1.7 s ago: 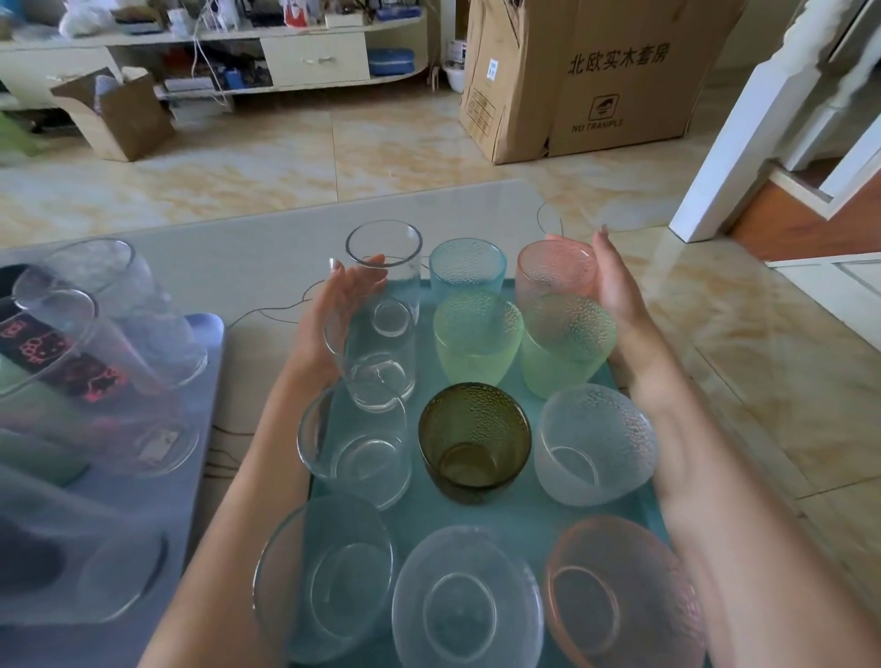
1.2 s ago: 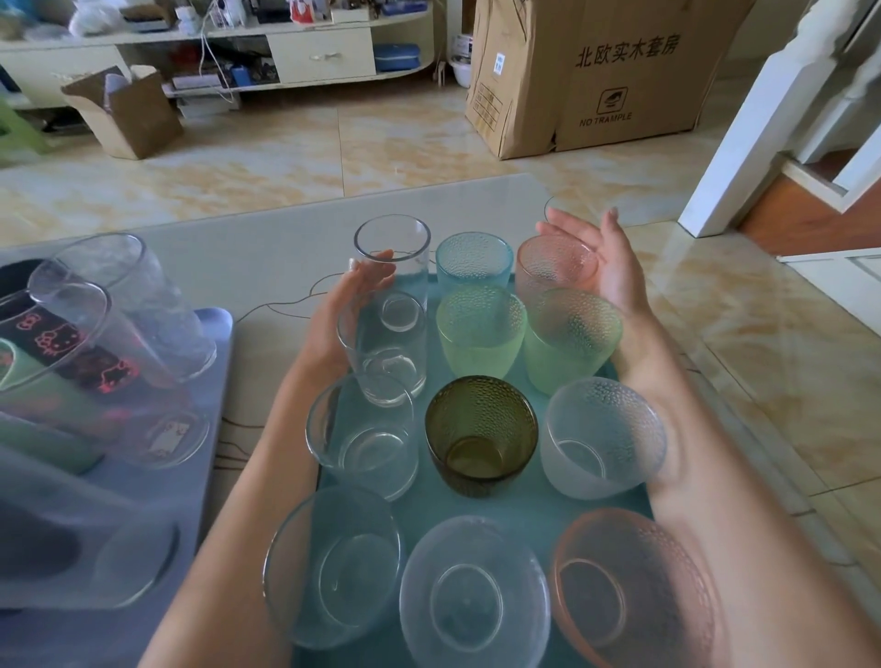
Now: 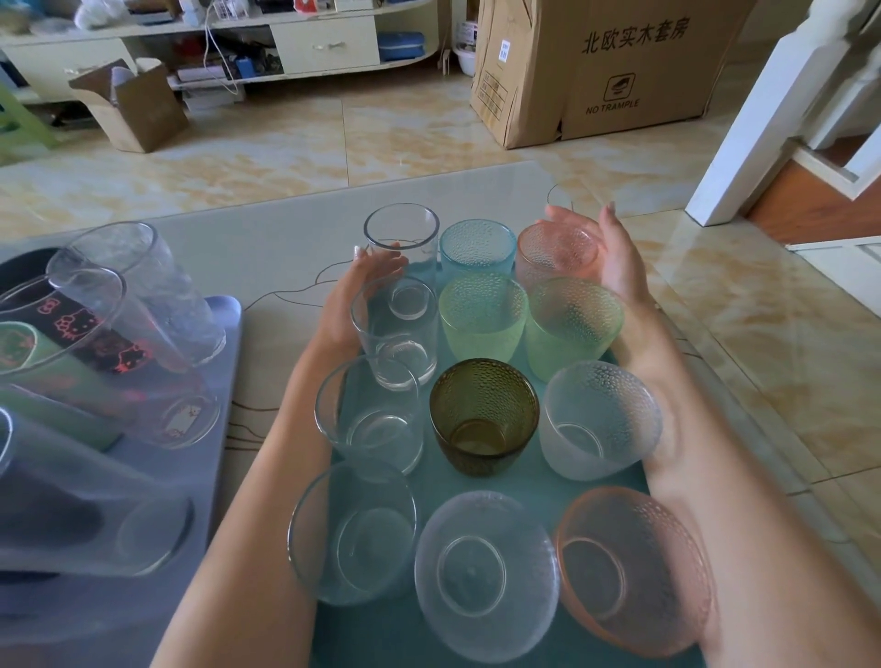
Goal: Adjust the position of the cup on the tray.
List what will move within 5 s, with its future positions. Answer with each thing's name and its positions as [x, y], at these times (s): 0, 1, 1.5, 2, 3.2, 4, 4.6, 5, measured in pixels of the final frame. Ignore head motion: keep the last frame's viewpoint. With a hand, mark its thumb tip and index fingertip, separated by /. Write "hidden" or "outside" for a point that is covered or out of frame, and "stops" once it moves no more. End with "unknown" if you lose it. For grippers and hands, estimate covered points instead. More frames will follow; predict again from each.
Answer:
left hand: [382, 255]/[404, 256] [339, 282]/[387, 284] [243, 385]/[309, 352] [341, 648]/[233, 536] unknown
right hand: [598, 207]/[543, 217] [594, 157]/[547, 169] [594, 311]/[559, 257] outside unknown

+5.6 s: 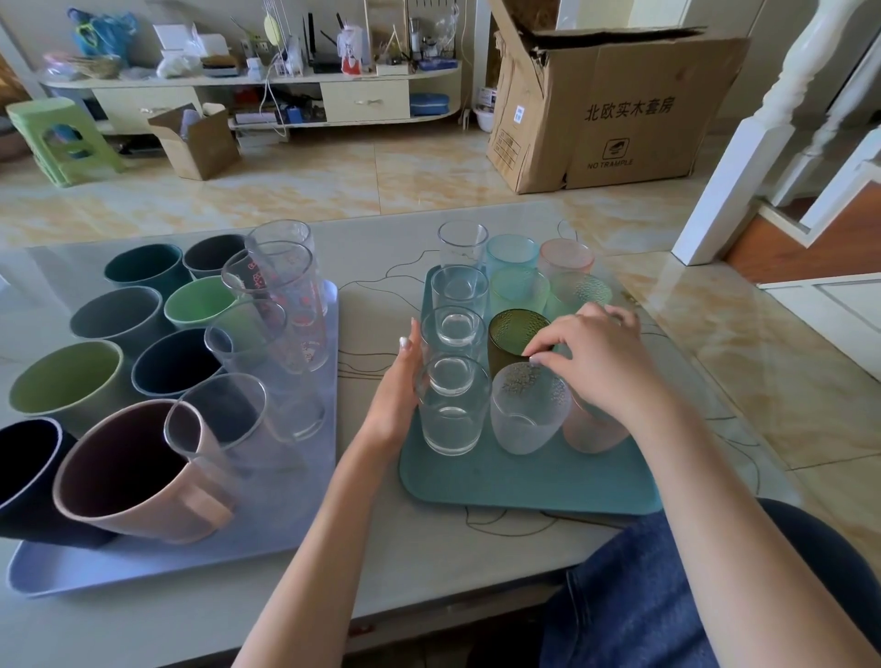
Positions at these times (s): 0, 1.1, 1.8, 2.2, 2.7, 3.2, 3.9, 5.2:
teal tray of cups: [522, 379] [508, 361] [504, 353] [504, 353] [503, 355] [518, 341] [525, 329] [549, 299]
lavender tray of cups: [190, 410] [190, 410] [190, 410] [190, 410] [190, 410] [190, 410] [190, 410] [237, 410]
left hand: [413, 334]/[427, 318] [413, 413]/[408, 367] [475, 412]/[423, 353] [473, 413]/[422, 353] [491, 443]/[405, 375] [490, 427]/[419, 355] [498, 418]/[426, 363] [42, 502]/[37, 513]
right hand: [526, 348]/[517, 348] [614, 355]/[608, 365] [599, 310]/[597, 325] [602, 322]/[595, 330] [623, 384]/[652, 408] [647, 403]/[658, 418] [661, 395]/[655, 383] [329, 433]/[342, 451]

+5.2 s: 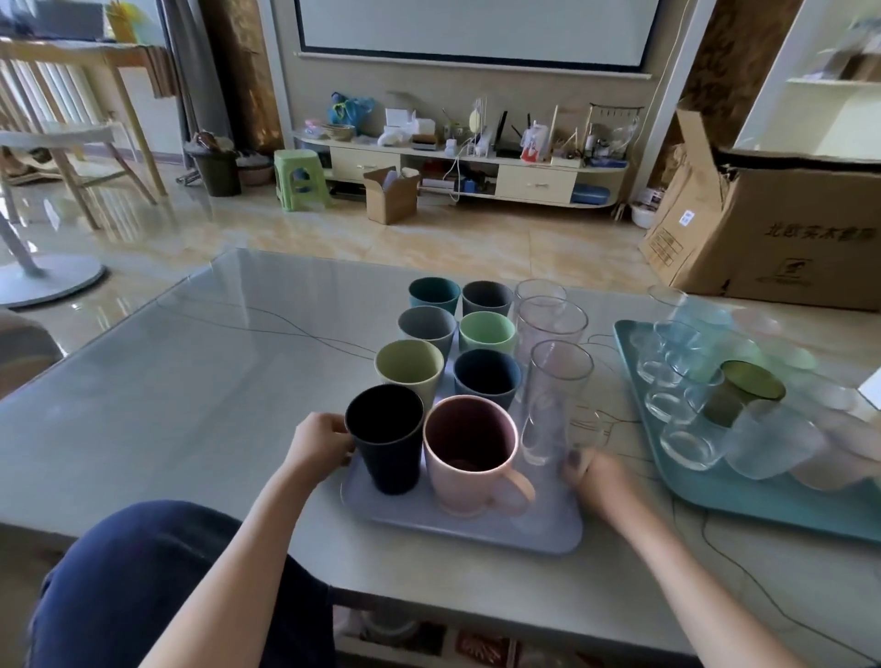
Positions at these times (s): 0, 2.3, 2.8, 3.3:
lavender tray of cups: [465, 420] [484, 414] stops

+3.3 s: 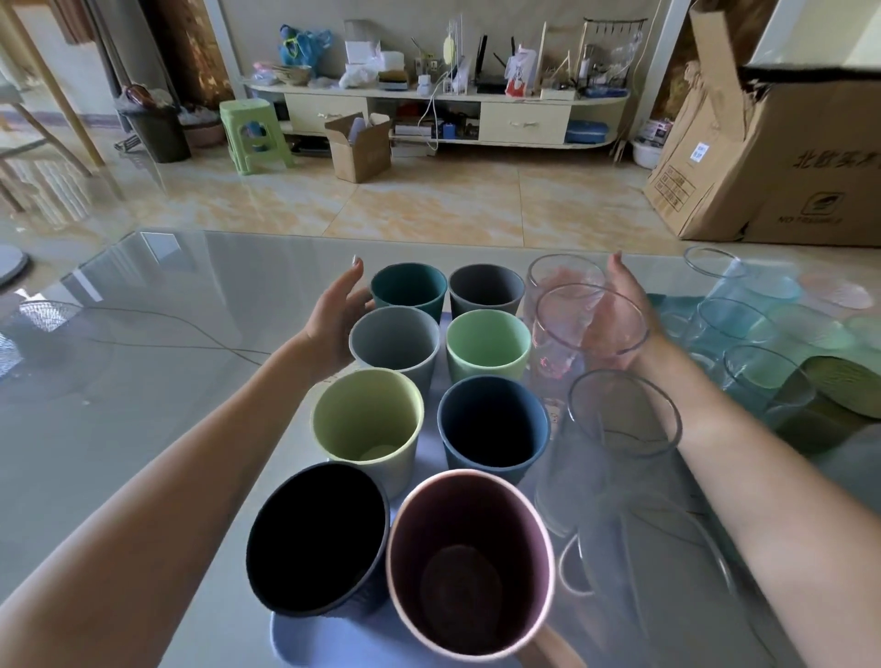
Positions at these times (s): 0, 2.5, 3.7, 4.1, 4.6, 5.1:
left hand: [363, 264]/[410, 294] [281, 375]/[334, 358] [375, 624]/[317, 534] [372, 619]/[308, 561] [380, 664]/[329, 560] [281, 409]/[291, 390]
right hand: [605, 248]/[547, 279] [676, 439]/[650, 400] outside/[716, 612] outside outside [620, 398]/[617, 402]

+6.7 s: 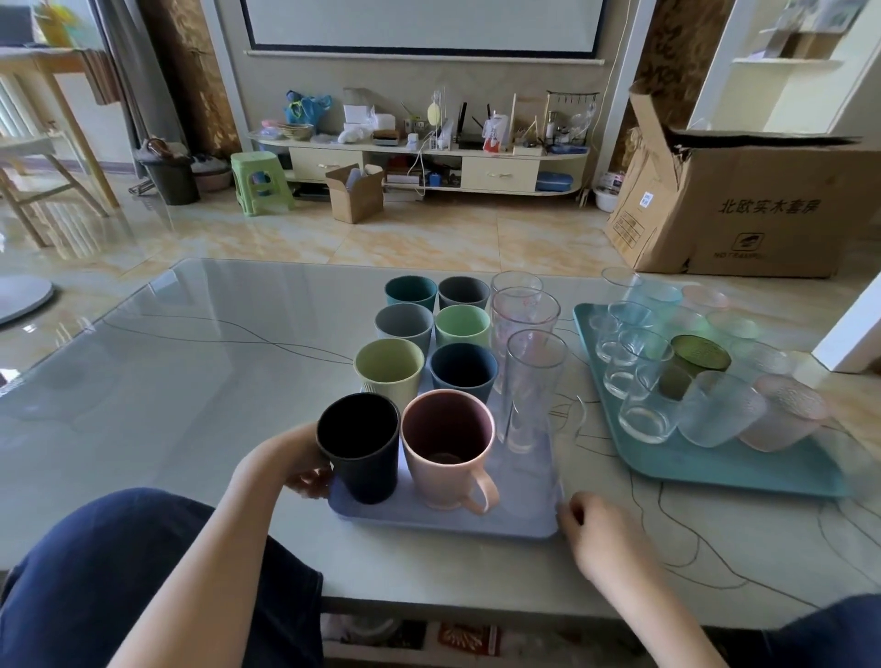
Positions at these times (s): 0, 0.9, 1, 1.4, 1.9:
lavender tray of cups: [452, 413] [501, 375] stops
black cup: [361, 445] [361, 445] [361, 445] [361, 445] [436, 400]
pink mug with handle: [447, 446] [447, 446] [447, 446] [447, 446] [513, 403]
left hand: [324, 465]/[332, 474] [388, 418]/[401, 421] [387, 419]/[399, 424] [426, 460]/[412, 415] [444, 436]/[413, 401]
right hand: [557, 497]/[573, 532] [614, 452]/[614, 466] [615, 461]/[612, 469] [555, 464]/[562, 445] [539, 445]/[544, 461]

